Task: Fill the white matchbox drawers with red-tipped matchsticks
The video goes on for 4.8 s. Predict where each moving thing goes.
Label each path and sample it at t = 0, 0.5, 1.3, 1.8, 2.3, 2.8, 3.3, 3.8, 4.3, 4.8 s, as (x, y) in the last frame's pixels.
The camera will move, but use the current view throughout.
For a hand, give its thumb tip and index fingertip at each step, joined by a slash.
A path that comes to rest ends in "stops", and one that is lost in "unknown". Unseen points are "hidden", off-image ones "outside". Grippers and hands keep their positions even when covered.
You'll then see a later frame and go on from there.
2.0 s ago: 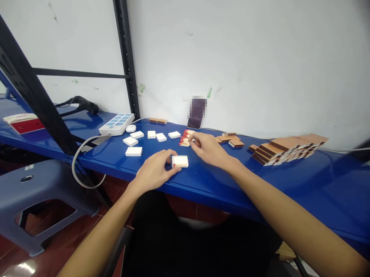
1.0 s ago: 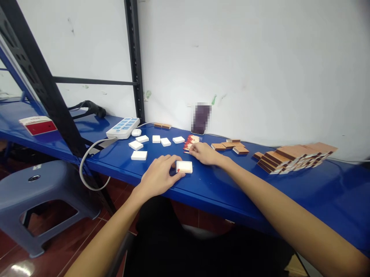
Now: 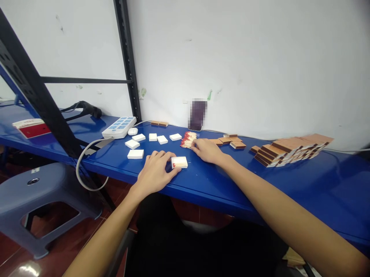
right hand: (193, 147)/(193, 150) (189, 146)/(190, 149) (183, 155)/(184, 159) (192, 145)/(192, 148) (193, 146)/(193, 150) (193, 147)/(193, 151) (192, 147)/(191, 150) (192, 147)/(194, 151) (183, 155)/(186, 159) (182, 158)/(184, 162)

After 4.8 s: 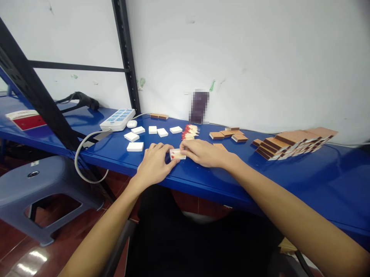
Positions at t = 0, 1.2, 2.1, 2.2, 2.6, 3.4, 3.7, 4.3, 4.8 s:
red-tipped matchstick: hidden hidden hidden (186, 141) (177, 152) hidden hidden hidden hidden
red-tipped matchstick: hidden hidden hidden hidden hidden hidden hidden (184, 143) (177, 153)
right hand: (183, 151)/(185, 155) (192, 140)/(191, 142) (189, 137)/(191, 142) (189, 138)/(190, 142) (183, 155)/(185, 155) (191, 139)/(189, 142) (191, 141)/(191, 144) (190, 142)/(189, 146) (180, 151)/(181, 154)

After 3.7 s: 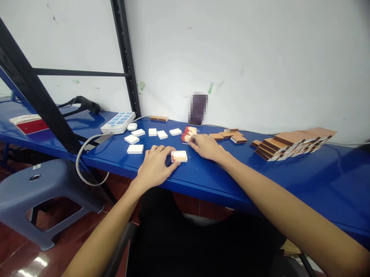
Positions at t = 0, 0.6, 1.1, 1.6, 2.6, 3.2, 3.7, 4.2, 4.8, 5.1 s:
red-tipped matchstick: hidden (184, 145) (177, 155) hidden hidden hidden hidden hidden hidden hidden
red-tipped matchstick: hidden hidden hidden hidden hidden hidden hidden (188, 143) (181, 150) (179, 155)
right hand: (191, 143)/(191, 146) (189, 144)/(189, 147) (179, 153)/(180, 156) (192, 141)/(191, 142) (192, 143)/(193, 146) (191, 145)/(193, 148) (192, 145)/(193, 149) (191, 147)/(194, 151) (186, 153)/(189, 157) (187, 158)/(188, 159)

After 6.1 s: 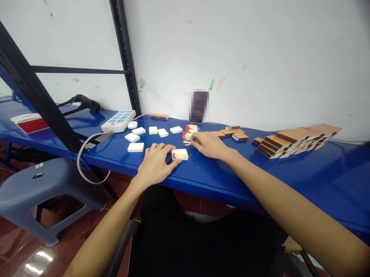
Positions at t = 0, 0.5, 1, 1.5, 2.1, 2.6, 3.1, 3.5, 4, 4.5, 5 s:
red-tipped matchstick: hidden (186, 144) (178, 153) hidden hidden hidden hidden hidden hidden hidden hidden
red-tipped matchstick: hidden hidden hidden hidden (186, 143) (178, 152) hidden hidden hidden hidden hidden
red-tipped matchstick: hidden hidden hidden hidden hidden hidden (188, 142) (186, 144) (180, 142) (178, 151) hidden
right hand: (194, 142)/(193, 145) (191, 145)/(193, 147) (183, 152)/(184, 154) (191, 144)/(191, 144) (191, 144)/(192, 147) (183, 150)/(184, 154) (193, 141)/(192, 142) (192, 143)/(192, 147) (187, 143)/(186, 145) (184, 148)/(185, 150) (193, 140)/(192, 143)

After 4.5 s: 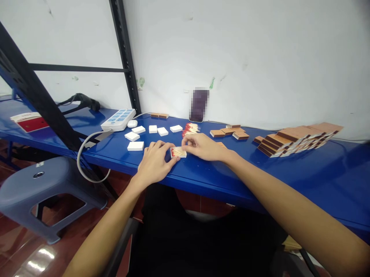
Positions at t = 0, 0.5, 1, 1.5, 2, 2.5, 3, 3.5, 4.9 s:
red-tipped matchstick: hidden hidden hidden (187, 140) (183, 144) (179, 151) hidden hidden hidden
left hand: (179, 156)/(175, 148) (183, 157)/(178, 154) (184, 159)/(179, 153) (182, 160)/(180, 152) (179, 156)/(177, 144) (178, 157)/(177, 149) (180, 155)/(179, 155) (179, 157)/(180, 148) (179, 156)/(178, 153)
right hand: (185, 147)/(185, 149) (193, 139)/(192, 142) (192, 138)/(194, 142) (192, 142)/(192, 144) (190, 147)/(191, 149) (183, 149)/(182, 152) (196, 139)/(197, 143) (196, 142)/(198, 147) (191, 140)/(192, 143)

